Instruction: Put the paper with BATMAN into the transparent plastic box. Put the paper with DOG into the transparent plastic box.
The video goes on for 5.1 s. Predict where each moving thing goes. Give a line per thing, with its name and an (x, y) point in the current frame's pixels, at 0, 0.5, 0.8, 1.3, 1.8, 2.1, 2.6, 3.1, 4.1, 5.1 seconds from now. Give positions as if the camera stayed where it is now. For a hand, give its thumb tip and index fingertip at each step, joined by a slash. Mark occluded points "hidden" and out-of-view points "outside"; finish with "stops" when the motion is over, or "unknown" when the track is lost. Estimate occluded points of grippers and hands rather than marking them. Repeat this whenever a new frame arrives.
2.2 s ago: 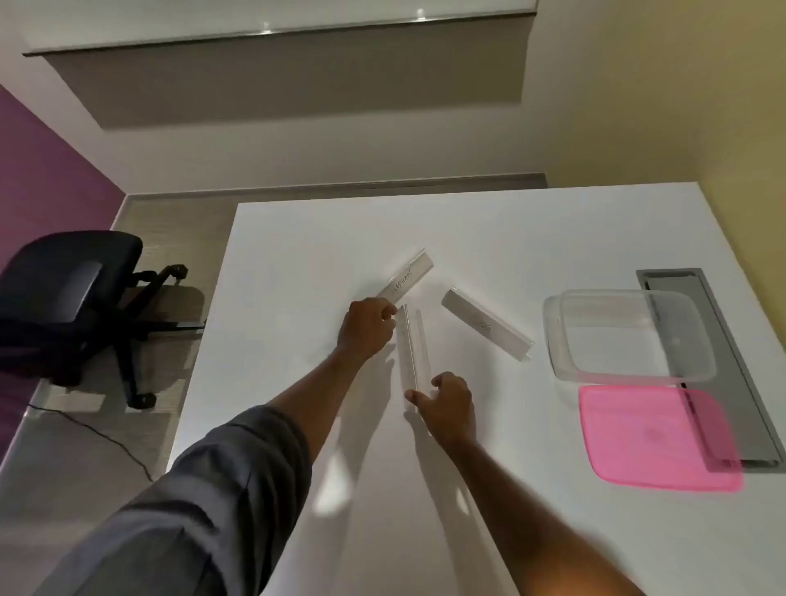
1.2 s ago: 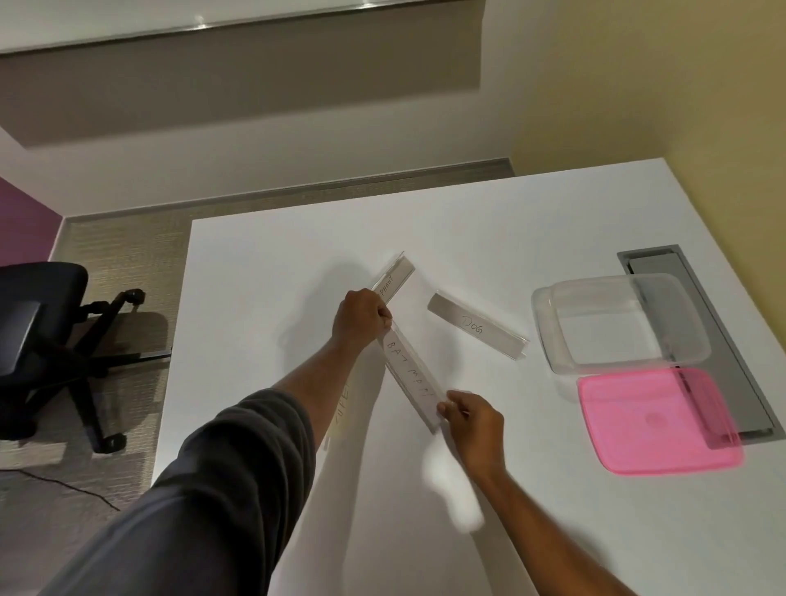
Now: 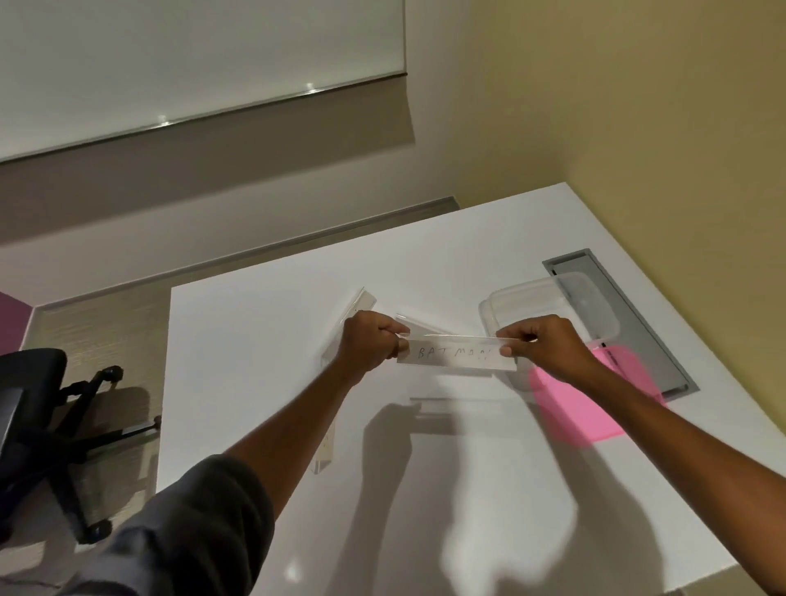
BATMAN paper name card: (456, 353) (540, 310) (559, 305) (554, 309) (547, 312) (543, 315) (537, 309) stops
DOG paper name card: (424, 327) (424, 327) (424, 327) (424, 327) (424, 327) (424, 327) (424, 327) (424, 327) (440, 335) (472, 320)
left hand: (398, 347)/(402, 335) (492, 311)/(483, 299) (517, 311)/(508, 300) (505, 316)/(502, 311) (500, 314)/(496, 312) (496, 315)/(492, 308) (497, 310)/(493, 305) (481, 272)/(475, 278) (398, 329)/(401, 330) (411, 314)/(419, 303)
right hand: (506, 355)/(501, 339) (593, 305)/(581, 291) (611, 304)/(593, 291) (593, 301)/(576, 292) (586, 301)/(573, 294) (587, 300)/(579, 303) (583, 301)/(575, 300) (561, 293)/(553, 285) (455, 367)/(474, 344) (525, 326)/(532, 308)

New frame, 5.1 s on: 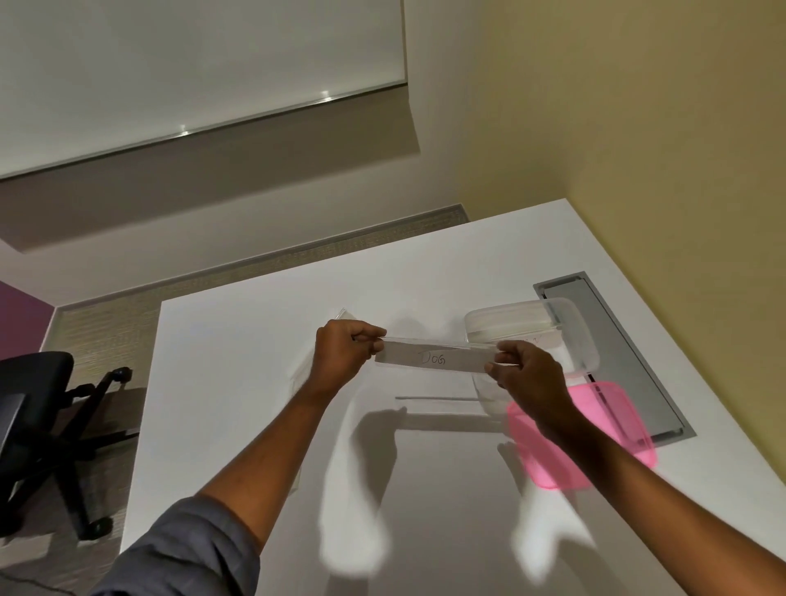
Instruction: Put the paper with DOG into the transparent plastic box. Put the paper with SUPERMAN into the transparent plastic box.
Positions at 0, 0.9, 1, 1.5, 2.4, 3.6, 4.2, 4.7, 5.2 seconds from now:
DOG paper name card: (436, 356) (536, 340) (539, 341) (532, 352) (522, 367) stops
SUPERMAN paper name card: (298, 429) (298, 429) (298, 429) (298, 429) (298, 429) (298, 429) (298, 429) (287, 436) (278, 435)
left hand: (373, 348)/(381, 336) (477, 329)/(485, 318) (477, 333)/(488, 325) (487, 350)/(492, 336) (488, 361)/(489, 355) (366, 389)/(363, 380) (285, 467)/(263, 454) (273, 470)/(267, 473) (253, 470)/(256, 458)
right hand: (489, 366)/(500, 345) (571, 371)/(560, 332) (578, 367)/(565, 332) (569, 366)/(552, 331) (559, 367)/(546, 352) (409, 411)/(413, 394) (299, 474)/(311, 445) (289, 468)/(305, 446) (280, 466)/(285, 464)

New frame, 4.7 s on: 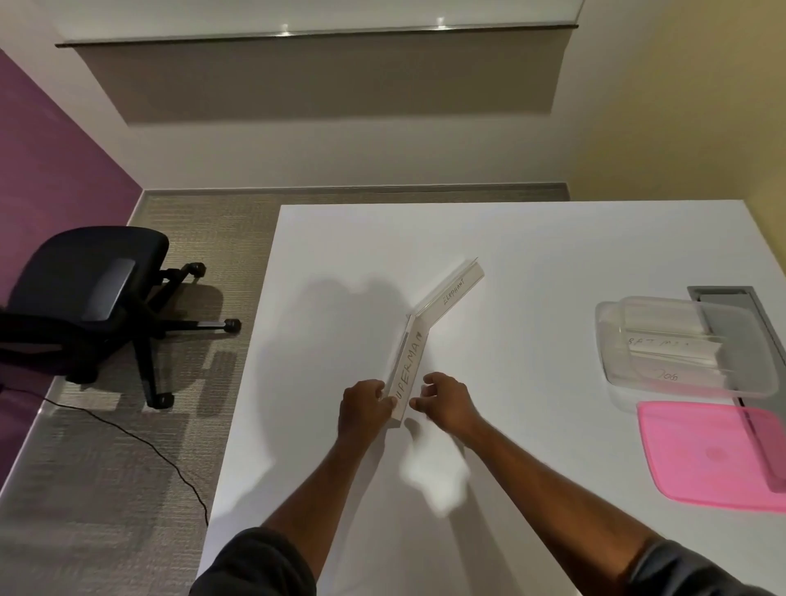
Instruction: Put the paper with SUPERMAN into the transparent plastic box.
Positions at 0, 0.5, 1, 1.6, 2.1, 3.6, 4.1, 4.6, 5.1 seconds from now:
SUPERMAN paper name card: (405, 370) (397, 366) (396, 357) (450, 360) (541, 356) (701, 353) (684, 365) (675, 374) (685, 374)
left hand: (395, 398)/(386, 400) (377, 393)/(375, 382) (393, 403)/(374, 370) (413, 402)/(414, 353) (498, 387)/(510, 340) (651, 345)/(661, 323) (630, 353)/(634, 343) (620, 357)/(626, 347) (666, 343)/(662, 333)
right hand: (412, 401)/(425, 384) (401, 396)/(404, 396) (397, 387)/(399, 388) (505, 365)/(511, 322) (615, 382)/(593, 337) (758, 369)/(744, 342) (735, 374)/(726, 353) (731, 377)/(717, 357) (707, 351)/(709, 325)

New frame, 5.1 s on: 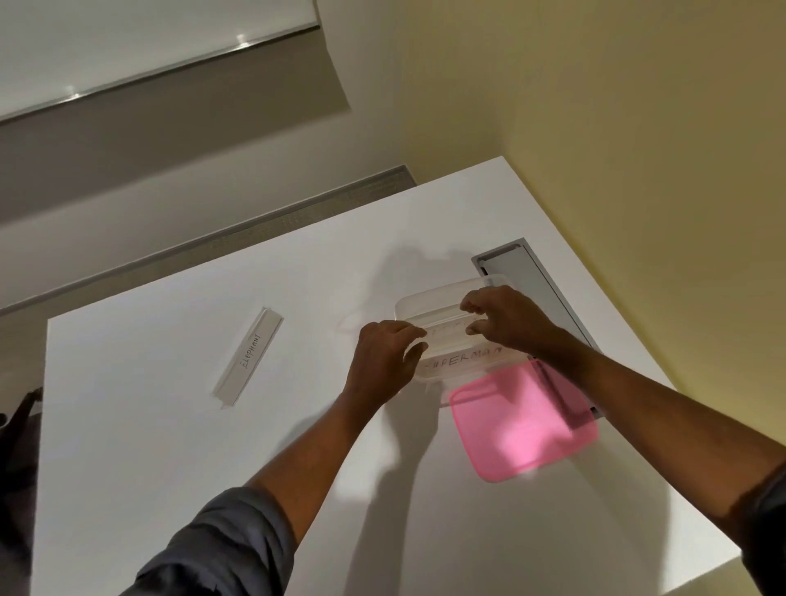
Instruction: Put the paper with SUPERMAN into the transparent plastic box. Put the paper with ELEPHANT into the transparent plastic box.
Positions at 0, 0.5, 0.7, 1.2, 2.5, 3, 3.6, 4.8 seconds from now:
ELEPHANT paper name card: (248, 356) (248, 356) (248, 356) (245, 354) (274, 372) (322, 368) (420, 330) (451, 320)
left hand: (419, 345)/(416, 334) (284, 381)/(281, 371) (238, 404)/(225, 386) (225, 398)/(213, 383) (227, 419)/(233, 402) (250, 405)/(269, 382) (343, 343)/(372, 319) (405, 324)/(406, 324)
right hand: (466, 332)/(463, 306) (339, 355)/(340, 338) (292, 377)/(294, 359) (266, 391)/(269, 377) (304, 355)/(306, 319) (379, 361)/(356, 329) (470, 346)/(455, 304) (501, 306)/(487, 303)

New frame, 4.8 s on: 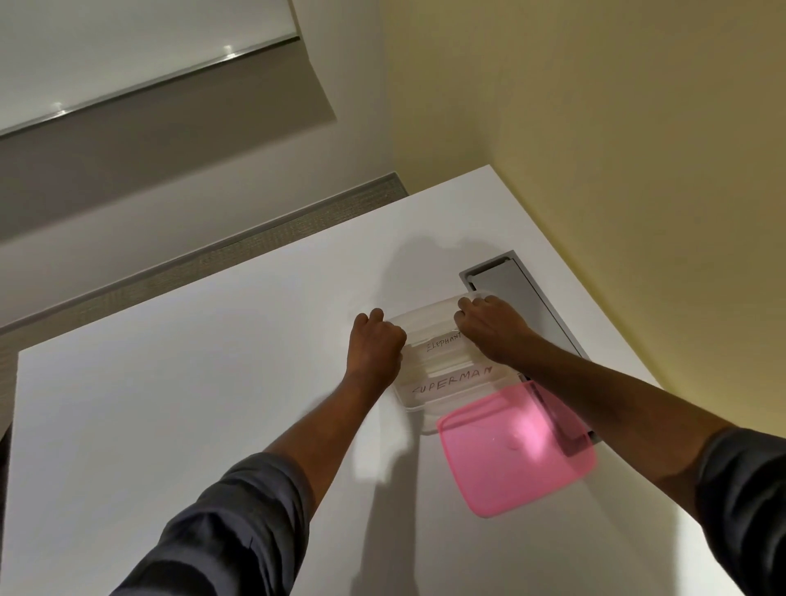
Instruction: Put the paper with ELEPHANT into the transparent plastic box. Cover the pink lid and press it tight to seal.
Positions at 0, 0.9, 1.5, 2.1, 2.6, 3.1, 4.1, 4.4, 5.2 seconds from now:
pink plastic lid: (517, 446) (517, 446) (517, 447) (558, 453) (568, 393) (510, 342) (451, 349) stops
left hand: (389, 350)/(391, 349) (426, 351)/(426, 364) (445, 485)/(445, 486) (477, 483)/(482, 485) (461, 417)/(478, 433) (435, 408)/(430, 386) (396, 402)/(387, 384) (384, 357)/(368, 354) (374, 323)/(380, 333)
right hand: (490, 327)/(476, 324) (499, 335)/(501, 309) (586, 433)/(592, 438) (640, 431)/(629, 416) (681, 376)/(690, 362) (614, 338)/(609, 308) (519, 340)/(515, 319) (512, 334)/(516, 319) (508, 306)/(509, 318)

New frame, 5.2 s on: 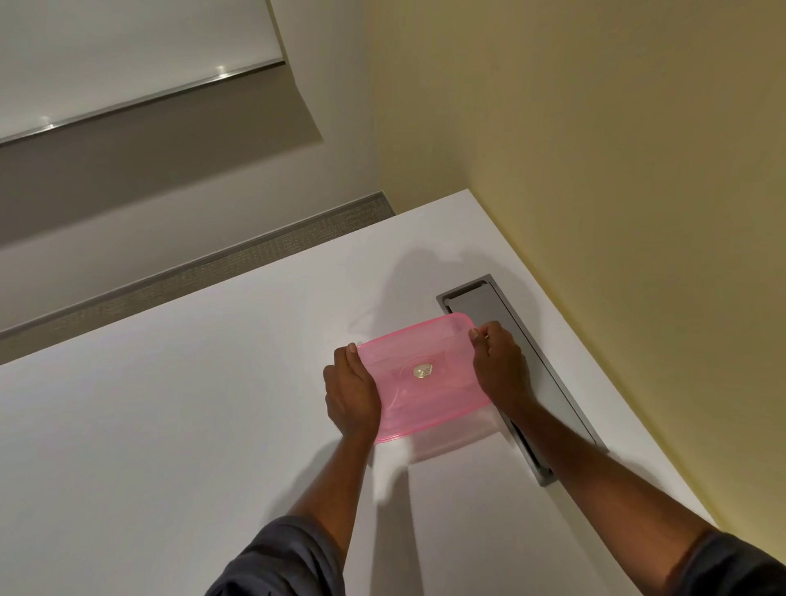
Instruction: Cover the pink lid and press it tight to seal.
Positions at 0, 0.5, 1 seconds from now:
right hand: (480, 332)/(482, 343) (439, 294)/(456, 315) (446, 284)/(456, 313)

